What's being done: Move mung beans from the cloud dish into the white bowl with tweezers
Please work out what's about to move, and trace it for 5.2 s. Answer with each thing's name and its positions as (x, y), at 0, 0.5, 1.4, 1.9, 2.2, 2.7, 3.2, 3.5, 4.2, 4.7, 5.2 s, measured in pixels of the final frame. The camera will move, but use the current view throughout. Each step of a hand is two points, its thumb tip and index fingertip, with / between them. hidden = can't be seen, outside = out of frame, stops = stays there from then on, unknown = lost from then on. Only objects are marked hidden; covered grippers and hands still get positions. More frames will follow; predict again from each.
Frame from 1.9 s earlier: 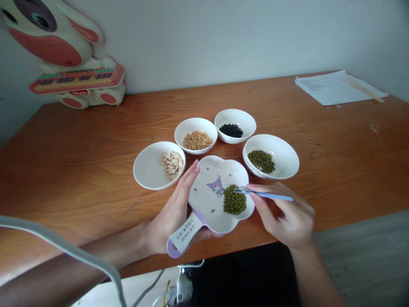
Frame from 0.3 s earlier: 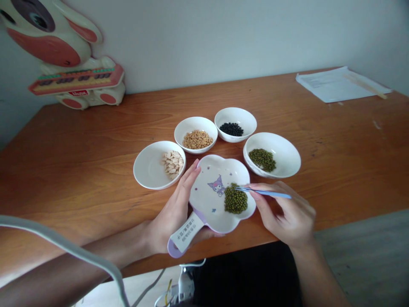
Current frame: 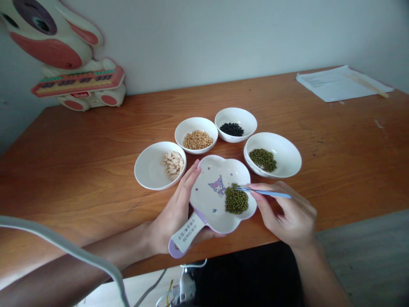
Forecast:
blue tweezers: (265, 193) (268, 194) (316, 200) (295, 199) (275, 199) (271, 201) (271, 200) (325, 200) (271, 195) (269, 200) (267, 204)
right hand: (253, 192)/(249, 187) (254, 192)/(250, 189) (289, 191)/(298, 184) (272, 195)/(273, 187) (262, 195)/(257, 188) (258, 196)/(250, 187) (256, 196)/(249, 186) (301, 192)/(314, 184) (256, 193)/(252, 183) (256, 194)/(253, 183) (253, 198)/(250, 189)

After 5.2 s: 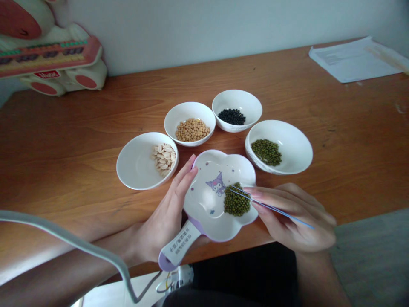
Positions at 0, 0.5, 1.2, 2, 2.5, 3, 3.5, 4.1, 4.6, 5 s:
blue tweezers: (272, 207) (265, 205) (265, 204) (271, 203) (274, 204) (304, 205) (272, 209) (266, 206) (353, 188) (270, 209)
right hand: (253, 197)/(253, 191) (249, 194)/(246, 188) (250, 195)/(246, 188) (254, 195)/(251, 191) (254, 200)/(252, 193) (265, 198)/(269, 189) (251, 198)/(249, 192) (251, 196)/(246, 190) (317, 180)/(341, 169) (252, 199)/(248, 196)

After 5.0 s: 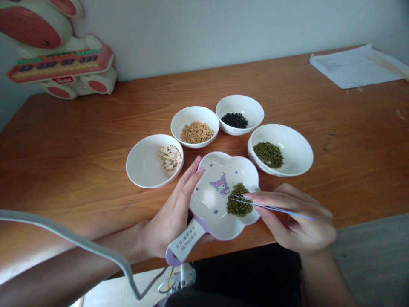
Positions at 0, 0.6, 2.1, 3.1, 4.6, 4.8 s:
blue tweezers: (272, 208) (269, 207) (297, 205) (286, 206) (270, 221) (273, 222)
right hand: (255, 199)/(251, 195) (253, 198)/(249, 195) (269, 197)/(272, 191) (264, 197)/(265, 192) (257, 216)/(254, 223) (257, 215)/(256, 222)

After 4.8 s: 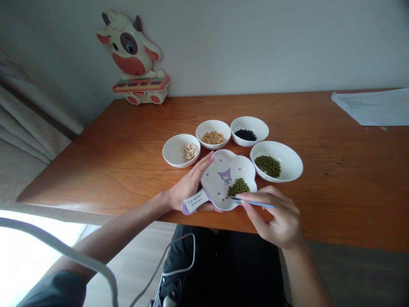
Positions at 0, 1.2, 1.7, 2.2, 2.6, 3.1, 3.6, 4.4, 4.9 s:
cloud-shaped purple and white dish with handle: (226, 182) (219, 178) (225, 175) (224, 177) (221, 174) (221, 174) (221, 176) (221, 172) (221, 172)
blue tweezers: (253, 203) (246, 202) (274, 185) (267, 189) (270, 193) (266, 191) (315, 198) (268, 192) (280, 196)
left hand: (218, 217)/(216, 157) (214, 216)/(209, 152) (216, 209)/(214, 146) (216, 212)/(210, 150) stops
right hand: (244, 200)/(239, 196) (241, 200)/(231, 193) (262, 185)/(258, 175) (259, 189)/(251, 181) (259, 193)/(253, 183) (258, 191)/(251, 179) (294, 194)/(296, 182) (259, 190)/(251, 177) (267, 193)/(263, 177)

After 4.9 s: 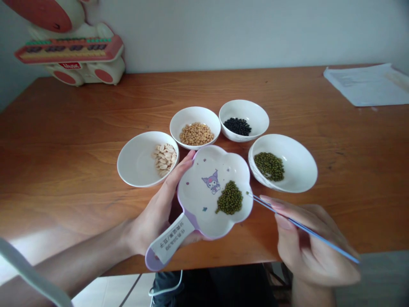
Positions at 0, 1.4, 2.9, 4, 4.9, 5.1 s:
blue tweezers: (300, 226) (274, 216) (274, 214) (278, 216) (283, 219) (284, 217)
right hand: (273, 210)/(276, 201) (260, 207)/(251, 198) (260, 207)/(252, 199) (258, 209)/(254, 202) (265, 210)/(261, 201) (263, 209)/(260, 199)

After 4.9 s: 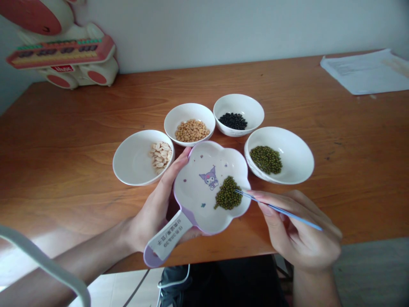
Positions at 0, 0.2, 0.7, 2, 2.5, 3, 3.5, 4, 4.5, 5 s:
blue tweezers: (279, 210) (281, 208) (271, 204) (271, 208) (347, 202) (278, 212) (269, 207) (269, 208) (270, 209) (342, 215)
right hand: (262, 203)/(256, 193) (261, 202)/(256, 192) (257, 201)/(249, 193) (257, 201)/(249, 194) (316, 194)/(331, 181) (259, 205)/(254, 197) (255, 203)/(248, 195) (257, 203)/(248, 196) (257, 202)/(247, 196) (317, 205)/(341, 195)

